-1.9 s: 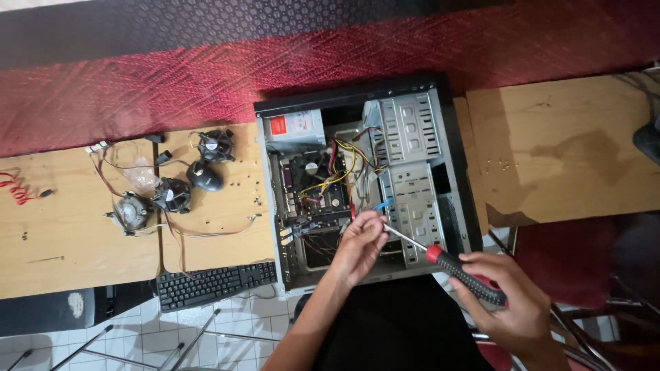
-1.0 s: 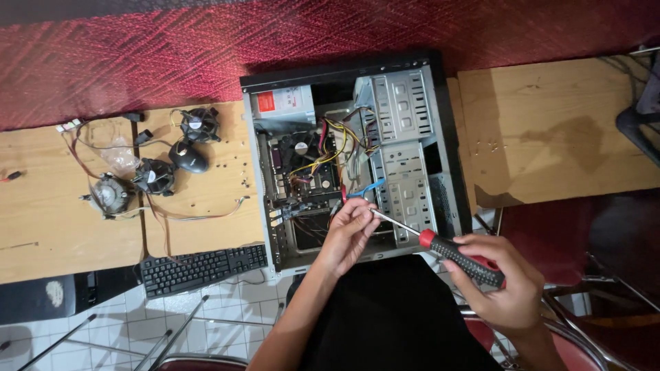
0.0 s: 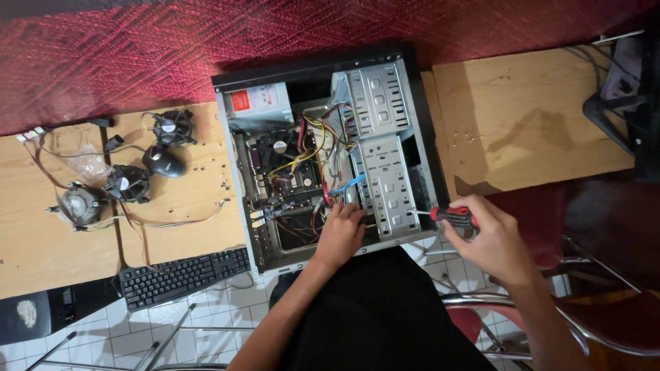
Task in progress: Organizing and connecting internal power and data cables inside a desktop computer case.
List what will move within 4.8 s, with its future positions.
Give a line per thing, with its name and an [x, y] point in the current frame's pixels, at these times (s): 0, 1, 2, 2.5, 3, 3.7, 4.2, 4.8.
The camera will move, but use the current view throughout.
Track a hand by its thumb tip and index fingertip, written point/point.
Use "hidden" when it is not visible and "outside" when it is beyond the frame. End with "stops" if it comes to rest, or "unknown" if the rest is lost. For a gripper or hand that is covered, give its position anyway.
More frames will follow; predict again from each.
left hand: [364, 225]/[365, 216] [362, 225]/[371, 214] [364, 224]/[369, 211] [366, 227]/[369, 213] [365, 224]/[369, 211] [367, 225]/[368, 214] [359, 187]/[363, 177] [385, 152]/[389, 152]
right hand: [442, 223]/[449, 210] [435, 223]/[439, 207] [443, 213]/[450, 193] [441, 216]/[448, 199] [443, 212]/[446, 194] [454, 223]/[447, 202] [455, 224]/[448, 203] [444, 206]/[447, 187]

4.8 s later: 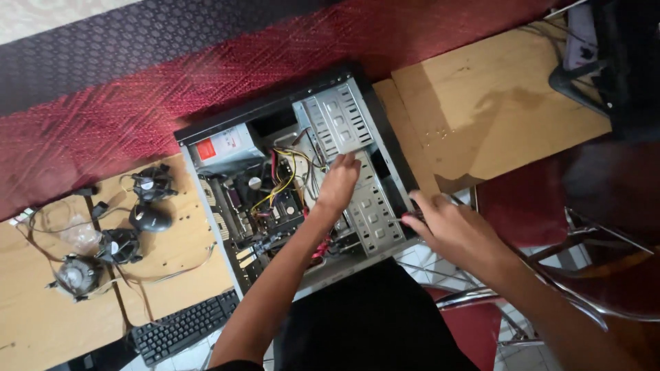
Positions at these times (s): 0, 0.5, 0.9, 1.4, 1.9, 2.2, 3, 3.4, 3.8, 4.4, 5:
red and black screwdriver: [409, 216] [407, 217] [409, 223] [410, 223] [410, 223] [376, 244] [368, 254] [373, 252] [375, 250] [380, 256] [388, 240]
left hand: [352, 172]/[357, 170] [358, 178]/[364, 174] [343, 224]/[343, 213] [334, 246]/[329, 233] [331, 251]/[326, 240] [323, 251]/[320, 238] [321, 252]/[318, 240] [328, 252]/[325, 244] [328, 248]/[324, 241] [331, 252]/[326, 244] outside
right hand: [409, 219]/[411, 199] [410, 220]/[414, 206] [425, 237]/[409, 217] [424, 237]/[418, 221] [419, 234]/[416, 213] [394, 262]/[388, 245] [386, 269]/[380, 253] [392, 264]/[385, 246] [393, 263]/[391, 249] [398, 269]/[396, 255] [394, 246]/[395, 227]

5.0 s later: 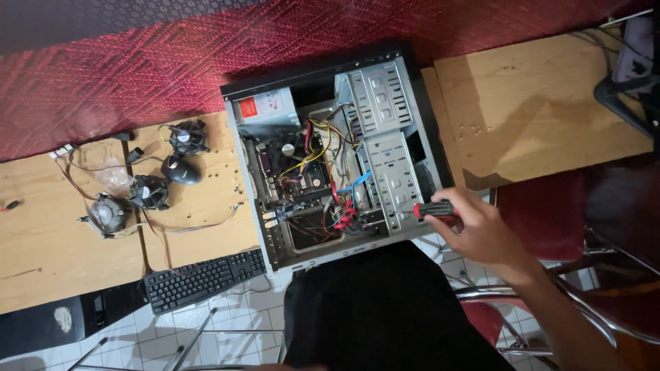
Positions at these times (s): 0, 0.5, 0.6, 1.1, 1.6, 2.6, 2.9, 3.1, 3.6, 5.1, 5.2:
red and black screwdriver: [423, 210] [414, 211] [413, 211] [416, 204] [411, 207] [411, 199] [413, 209] stops
right hand: [428, 217]/[432, 199] [419, 221]/[419, 203] [422, 225]/[417, 206] [422, 221]/[414, 194] [418, 220]/[419, 200] [409, 208]/[411, 189] [418, 216]/[418, 196] [417, 218]/[415, 199] [411, 216]/[408, 189] [417, 218]/[410, 197] [422, 220]/[412, 205]

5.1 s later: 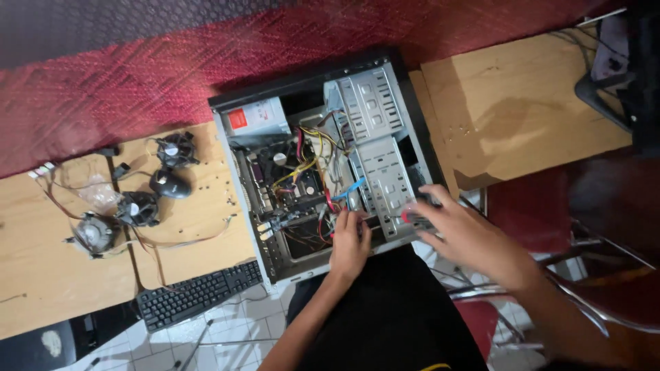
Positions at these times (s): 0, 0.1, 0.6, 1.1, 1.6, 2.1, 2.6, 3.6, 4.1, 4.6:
red and black screwdriver: [407, 216] [408, 217] [404, 217] [402, 220] [403, 219] [404, 219] [406, 220] [399, 217] [398, 219] [446, 220]
left hand: [364, 225]/[366, 219] [364, 227]/[365, 219] [362, 230]/[366, 223] [367, 231]/[370, 225] [361, 230]/[364, 225] [359, 230]/[362, 225] [357, 231]/[361, 224] [354, 222]/[351, 211] [356, 223]/[353, 211] [373, 232]/[375, 226]
right hand: [418, 228]/[409, 207] [423, 230]/[411, 214] [418, 231]/[404, 213] [405, 235]/[406, 217] [418, 234]/[402, 219] [411, 230]/[407, 208] [413, 233]/[408, 216] [418, 228]/[407, 212] [419, 227]/[405, 215] [460, 239]/[452, 215]

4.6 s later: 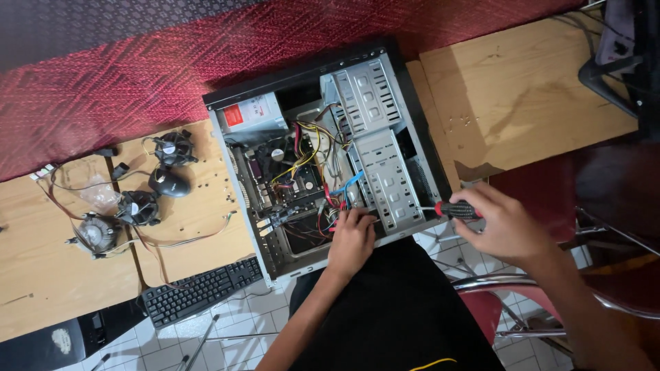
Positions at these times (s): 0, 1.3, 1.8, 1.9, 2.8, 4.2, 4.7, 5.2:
left hand: [371, 224]/[374, 218] [391, 235]/[391, 226] stops
right hand: [459, 228]/[451, 204] [443, 220]/[447, 189] [445, 220]/[443, 201] [447, 229]/[440, 203] [442, 224]/[441, 197] [453, 225]/[438, 207] [442, 225]/[438, 200] [450, 227]/[443, 208]

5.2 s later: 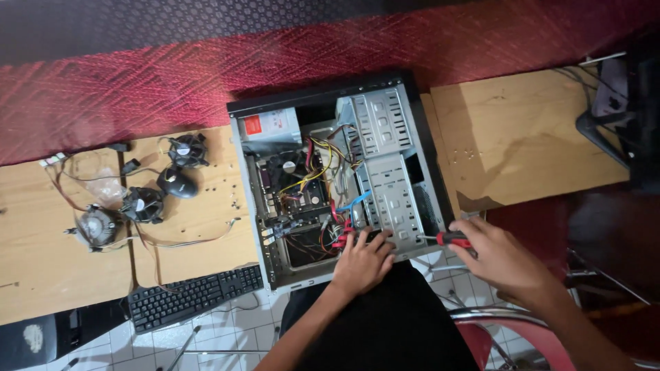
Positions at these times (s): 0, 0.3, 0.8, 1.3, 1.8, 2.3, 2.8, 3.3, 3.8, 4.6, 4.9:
red and black screwdriver: [444, 238] [443, 240] [445, 242] [442, 241] [446, 243] [493, 181] [454, 198] hidden hidden hidden hidden
red SATA cable: [342, 234] [342, 234] [342, 234] [342, 234] [342, 234] [334, 213] [328, 208] [330, 207] [330, 210] [331, 213] [326, 188]
left hand: [395, 259]/[394, 245] [393, 257]/[392, 247] [394, 257]/[392, 248] [392, 257]/[391, 249] [330, 246]/[334, 236] [348, 237]/[352, 232] [345, 242]/[343, 231] [352, 247]/[348, 236] [353, 239]/[352, 231] [333, 226]/[331, 217] [313, 191]/[312, 184]
right hand: [454, 253]/[447, 234] [450, 246]/[451, 229] [450, 253]/[448, 239] [446, 247]/[449, 228] [449, 253]/[453, 239] [496, 191]/[508, 185] [452, 200]/[459, 194] [449, 191]/[438, 194] [455, 183]/[465, 170] [388, 211]/[393, 198] [391, 211]/[394, 199]

